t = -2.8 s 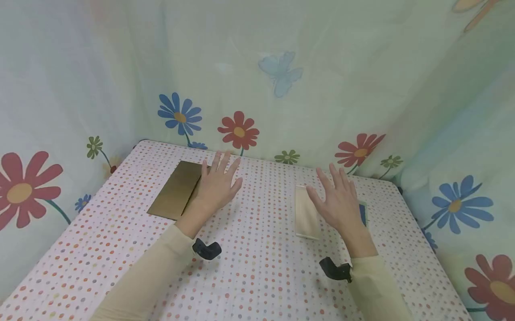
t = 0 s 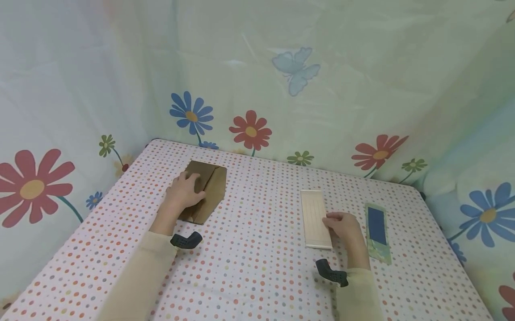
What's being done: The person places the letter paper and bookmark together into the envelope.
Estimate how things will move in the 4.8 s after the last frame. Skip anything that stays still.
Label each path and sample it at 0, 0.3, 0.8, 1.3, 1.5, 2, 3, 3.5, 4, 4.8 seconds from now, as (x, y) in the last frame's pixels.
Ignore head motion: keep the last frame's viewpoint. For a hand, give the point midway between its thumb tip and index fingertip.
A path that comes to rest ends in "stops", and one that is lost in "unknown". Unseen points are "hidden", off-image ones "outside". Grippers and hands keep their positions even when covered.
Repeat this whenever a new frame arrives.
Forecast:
folded cream letter paper: (315, 219) (314, 220) (310, 220) (306, 216) (305, 214) (301, 212) (295, 206) (284, 204) (272, 201) (261, 197)
right hand: (338, 218) (337, 220) (332, 218) (328, 215) (326, 212) (324, 211) (318, 206) (308, 205) (296, 201) (284, 197)

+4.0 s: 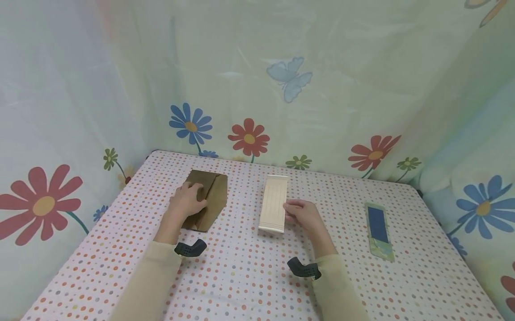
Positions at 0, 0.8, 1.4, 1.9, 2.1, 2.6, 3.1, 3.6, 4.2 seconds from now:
folded cream letter paper: (274, 204) (263, 201) (259, 201) (254, 200) (253, 200) (246, 201) (239, 203) (230, 203) (224, 203)
right hand: (297, 204) (285, 200) (282, 200) (277, 199) (275, 199) (268, 199) (260, 200) (251, 200) (245, 201)

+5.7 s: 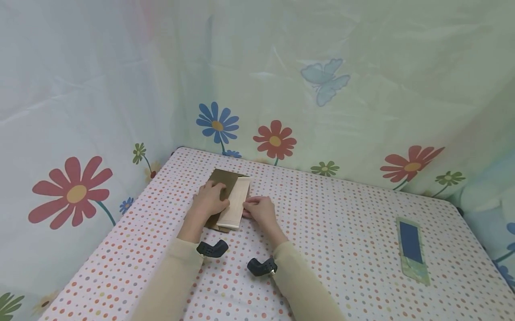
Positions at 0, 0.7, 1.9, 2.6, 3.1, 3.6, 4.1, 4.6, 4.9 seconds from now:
right hand: (255, 203) (246, 211) (239, 213) (251, 210) (295, 210) (361, 217) (406, 228) (434, 241) (438, 246)

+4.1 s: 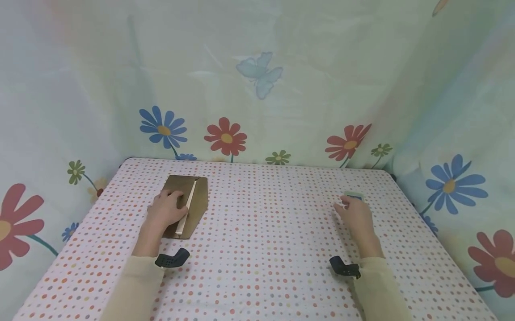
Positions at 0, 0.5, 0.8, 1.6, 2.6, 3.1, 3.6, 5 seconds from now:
green and blue bookmark: (355, 199) (355, 199) (355, 199) (358, 214) (357, 214) (359, 214) (360, 218) (338, 214)
right hand: (351, 201) (373, 208) (377, 213) (374, 216) (374, 216) (375, 215) (379, 215) (359, 212)

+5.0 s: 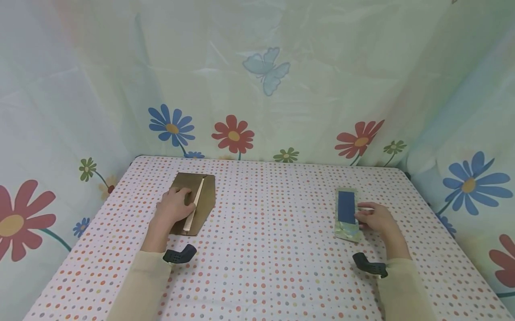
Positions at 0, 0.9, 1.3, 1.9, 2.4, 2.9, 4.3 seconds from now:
green and blue bookmark: (347, 214) (338, 211) (335, 210) (330, 208) (324, 205) (309, 200) (259, 192)
right hand: (369, 212) (360, 207) (357, 205) (353, 202) (347, 200) (331, 194) (282, 187)

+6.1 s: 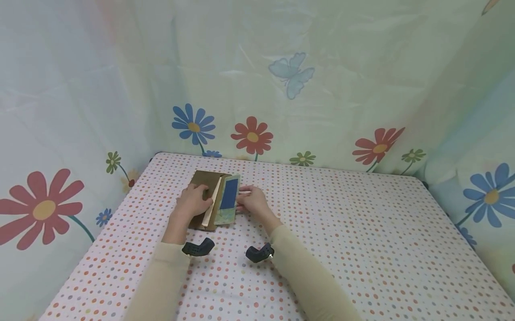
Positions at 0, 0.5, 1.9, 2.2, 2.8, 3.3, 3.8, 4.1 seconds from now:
green and blue bookmark: (228, 199) (223, 201) (218, 199) (218, 199) stops
right hand: (249, 193) (241, 200) (230, 211) (231, 212) (227, 210) (221, 209) (228, 193) (234, 191)

